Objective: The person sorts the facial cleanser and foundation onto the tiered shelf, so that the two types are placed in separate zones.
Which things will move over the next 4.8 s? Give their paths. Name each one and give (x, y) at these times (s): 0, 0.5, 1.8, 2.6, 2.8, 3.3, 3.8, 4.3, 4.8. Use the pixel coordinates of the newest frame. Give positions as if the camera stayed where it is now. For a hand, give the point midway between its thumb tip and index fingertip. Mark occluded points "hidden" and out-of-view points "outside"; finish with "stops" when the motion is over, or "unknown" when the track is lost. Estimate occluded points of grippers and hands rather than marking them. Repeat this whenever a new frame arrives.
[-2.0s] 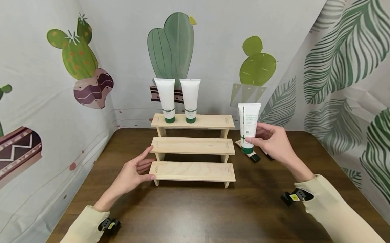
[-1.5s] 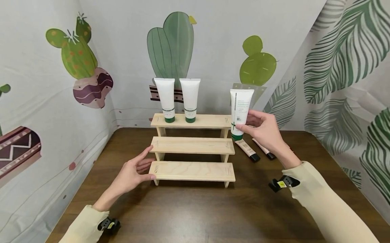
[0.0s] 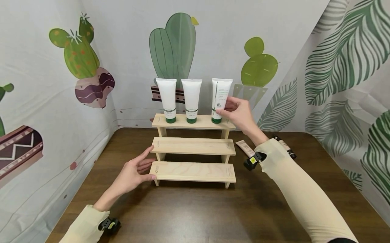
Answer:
right hand: (219, 105) (217, 105) (230, 110) (254, 137) (257, 144) (260, 151) (259, 150) (253, 150) (249, 149)

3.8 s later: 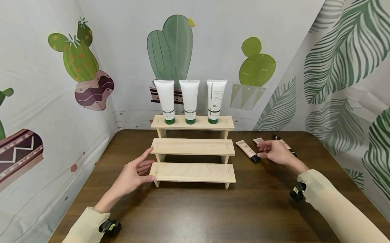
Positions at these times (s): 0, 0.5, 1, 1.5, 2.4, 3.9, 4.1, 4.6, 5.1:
beige BB cream tube with black cap: (247, 151) (247, 151) (247, 151) (247, 153) (248, 158) (250, 159) (251, 158) (254, 154) (251, 151)
right hand: (259, 150) (252, 150) (249, 149) (249, 151) (250, 157) (253, 158) (254, 157) (258, 154) (255, 152)

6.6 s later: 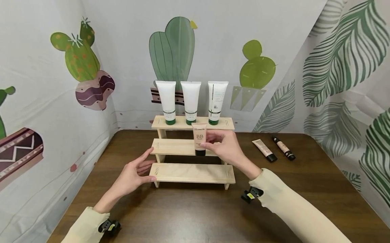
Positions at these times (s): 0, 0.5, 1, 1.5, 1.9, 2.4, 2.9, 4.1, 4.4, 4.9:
beige BB cream tube with black cap: (200, 139) (182, 136) (172, 133) (169, 133) stops
right hand: (201, 140) (183, 135) (174, 134) (169, 133) (168, 133) (167, 135) (168, 135) (185, 140) (206, 145) (248, 147)

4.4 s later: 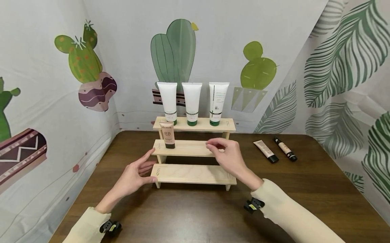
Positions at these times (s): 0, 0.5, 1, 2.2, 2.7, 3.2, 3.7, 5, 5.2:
beige BB cream tube with black cap: (266, 151) (266, 151) (264, 150) (264, 155) (263, 159) (262, 159) (261, 163) (256, 160) (256, 157)
right hand: (207, 145) (249, 148) (268, 149) (265, 155) (265, 158) (265, 160) (263, 163) (258, 160) (258, 157)

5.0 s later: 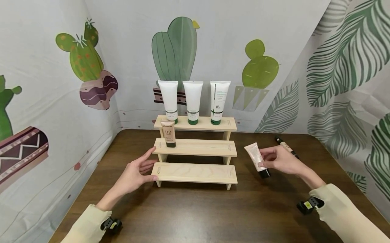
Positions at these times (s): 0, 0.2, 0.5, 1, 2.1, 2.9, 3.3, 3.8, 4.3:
beige BB cream tube with black cap: (257, 160) (257, 157) (256, 151) (246, 145) (206, 137) (193, 133) stops
right hand: (259, 159) (259, 156) (259, 151) (247, 144) (205, 138) (194, 133) (193, 135) stops

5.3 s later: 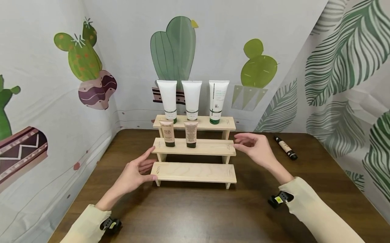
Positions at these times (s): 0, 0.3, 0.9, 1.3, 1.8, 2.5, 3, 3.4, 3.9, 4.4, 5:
slim beige and black foundation tube: (286, 148) (286, 148) (286, 148) (284, 146) (285, 146) (278, 150) (272, 155) (268, 158) (268, 159) (266, 160) (258, 155)
right hand: (235, 142) (254, 149) (275, 157) (288, 156) (291, 149) (284, 153) (278, 160) (275, 163) (274, 164) (273, 166) (263, 162)

